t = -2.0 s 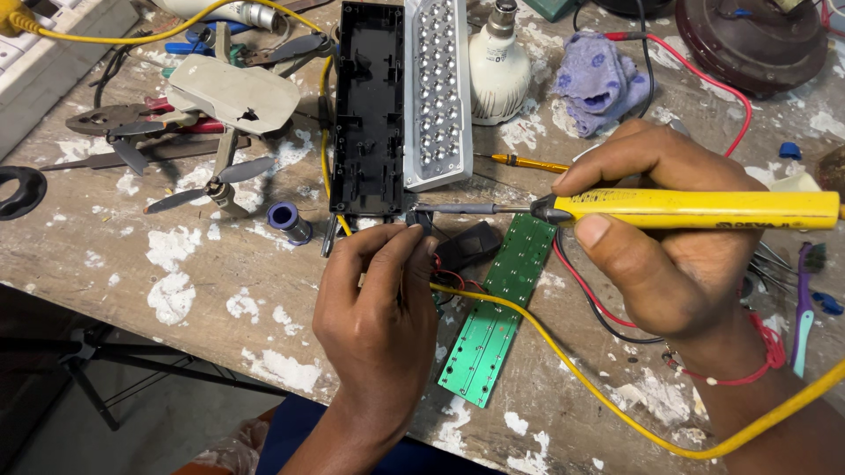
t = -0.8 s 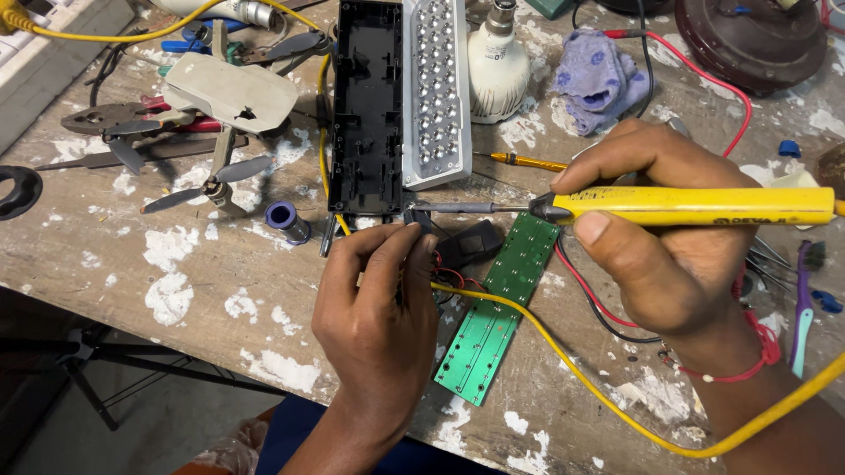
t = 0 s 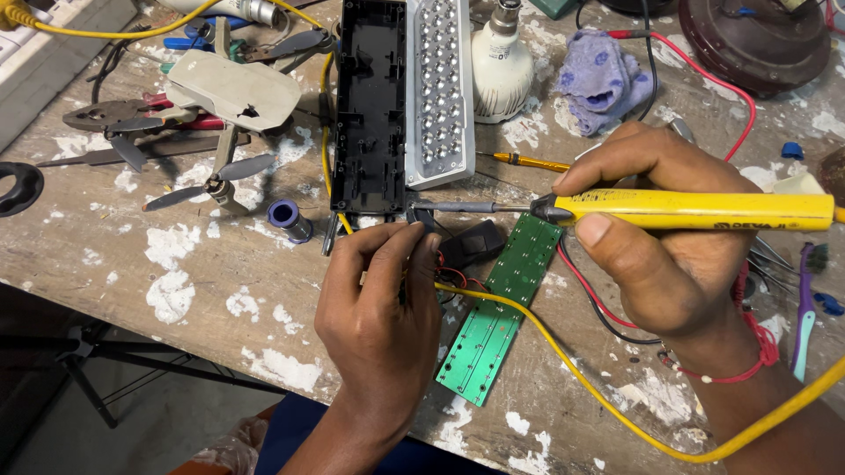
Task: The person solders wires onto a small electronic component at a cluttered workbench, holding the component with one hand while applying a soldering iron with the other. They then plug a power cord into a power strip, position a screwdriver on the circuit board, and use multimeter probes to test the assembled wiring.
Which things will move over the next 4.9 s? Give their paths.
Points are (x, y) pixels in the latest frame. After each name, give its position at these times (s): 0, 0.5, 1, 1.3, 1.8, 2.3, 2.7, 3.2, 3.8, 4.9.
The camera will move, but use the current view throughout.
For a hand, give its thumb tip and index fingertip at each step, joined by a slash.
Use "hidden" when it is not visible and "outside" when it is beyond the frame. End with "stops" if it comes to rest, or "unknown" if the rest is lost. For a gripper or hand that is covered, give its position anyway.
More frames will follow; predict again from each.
yellow soldering iron: (631, 208) (629, 211) (626, 211) (626, 208) (630, 205) (636, 202) (628, 209) (626, 205) (631, 183) (642, 189)
right hand: (589, 225)/(578, 188) (588, 227)/(577, 190) (586, 226)/(574, 186) (584, 219)/(575, 181) (594, 217)/(584, 186) (598, 216)/(586, 180) (585, 221)/(576, 188) (587, 219)/(577, 180) (606, 194)/(589, 163) (616, 207)/(592, 177)

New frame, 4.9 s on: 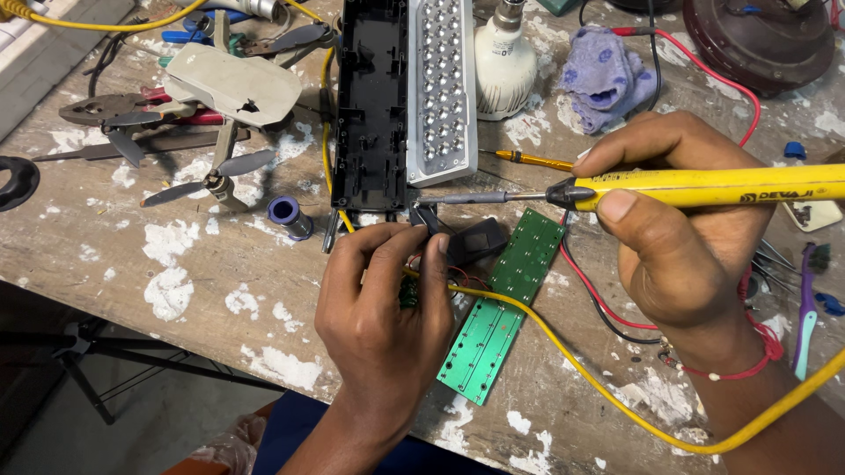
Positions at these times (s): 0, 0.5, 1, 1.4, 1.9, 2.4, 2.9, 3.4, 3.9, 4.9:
yellow soldering iron: (650, 190) (645, 190) (643, 189) (651, 184) (711, 212) (715, 259) (761, 316) (653, 253) (555, 229) (238, 230)
left hand: (436, 241)/(421, 231) (437, 241)/(422, 229) (440, 241)/(425, 230) (428, 240)/(408, 223) (345, 210)/(325, 200) (331, 202)/(306, 195) (529, 220)/(567, 232) (560, 181)/(595, 192) (491, 167)/(507, 186) (137, 199)/(211, 190)
right hand: (624, 209)/(599, 177) (619, 207)/(597, 178) (616, 207)/(595, 178) (632, 196)/(611, 166) (660, 218)/(643, 183) (662, 270)/(648, 224) (649, 296)/(769, 243) (620, 229)/(709, 187) (564, 250)/(564, 163) (495, 214)/(477, 186)

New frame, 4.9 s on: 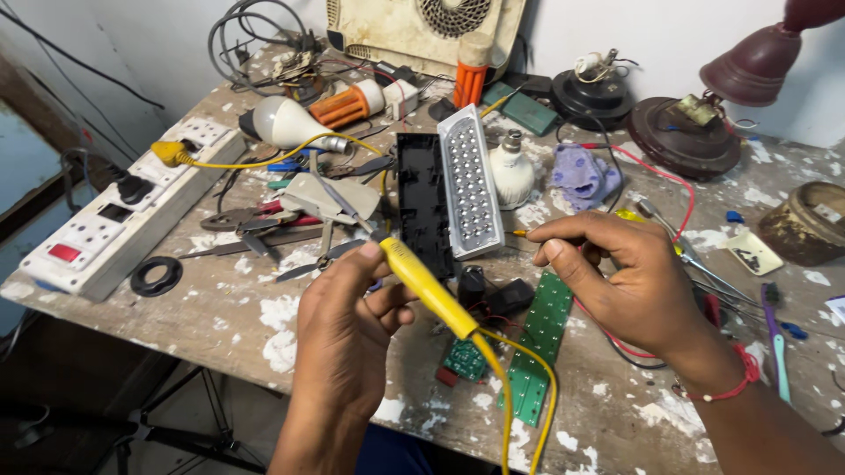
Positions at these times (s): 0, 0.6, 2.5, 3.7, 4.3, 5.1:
yellow soldering iron: (407, 268) (535, 271) outside (220, 258) (195, 264) (202, 271)
small grey drone: (330, 199) (330, 199) (330, 199) (330, 199) (330, 199) (343, 215)
left hand: (363, 252)/(387, 248) (491, 239)/(496, 245) (504, 301)/(511, 270) (154, 297)/(175, 282) (176, 280)/(181, 273) (181, 282)/(169, 281)
right hand: (549, 249)/(536, 236) (535, 273)/(509, 262) outside (162, 275)/(196, 278) (201, 266)/(222, 267) (228, 209)/(260, 198)

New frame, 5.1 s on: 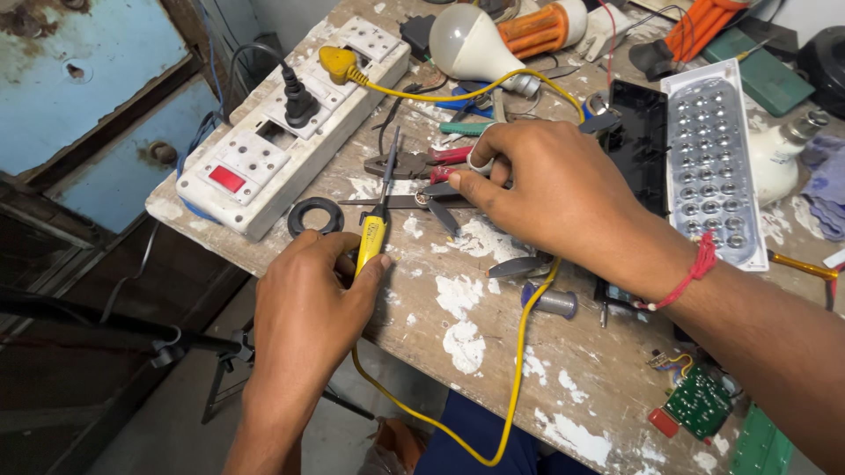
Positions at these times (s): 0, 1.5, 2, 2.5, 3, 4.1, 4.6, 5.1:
small grey drone: (548, 198) (532, 172) stops
left hand: (383, 265)/(361, 256) (312, 168)/(213, 87) (304, 161)/(201, 80) (306, 159)/(199, 84) (308, 171)/(199, 99) (748, 377)/(767, 298) (766, 378)/(783, 315) (775, 380)/(801, 317)
right hand: (461, 184)/(494, 173) (377, 72)/(325, 68) (380, 69)/(324, 73) (396, 58)/(343, 56) (456, 5)/(398, 12) outside (828, 367)/(812, 344) outside

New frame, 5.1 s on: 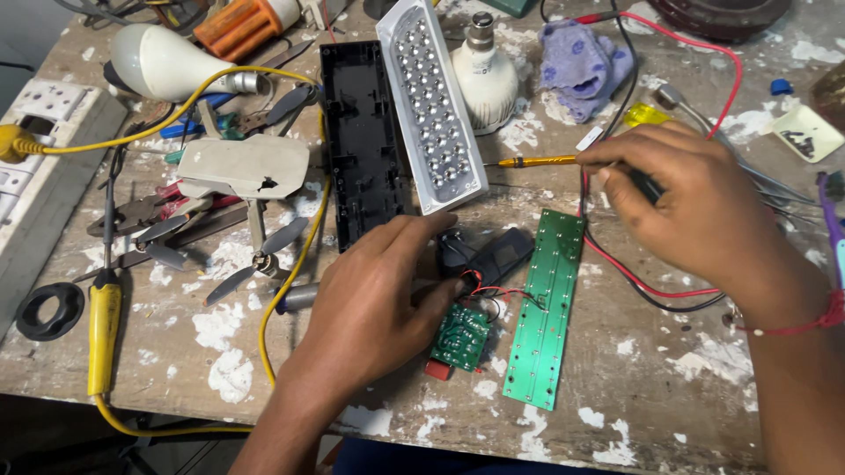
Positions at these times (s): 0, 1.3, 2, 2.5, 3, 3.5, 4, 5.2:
grey toothbrush: (693, 119) (693, 119) (702, 121) (698, 116) outside (653, 239) (632, 251) (623, 261)
left hand: (454, 286)/(449, 218) (539, 154)/(526, 132) (521, 154)/(521, 102) (510, 140)/(514, 123) (524, 147)/(521, 122) (522, 243)/(577, 226) (566, 215)/(595, 185) (522, 312)/(515, 281)
right hand: (603, 175)/(590, 156) (598, 188)/(583, 170) (731, 134)/(734, 128) (728, 139)/(734, 135) outside (699, 247)/(696, 240) (669, 265)/(676, 245) (668, 278)/(658, 252)

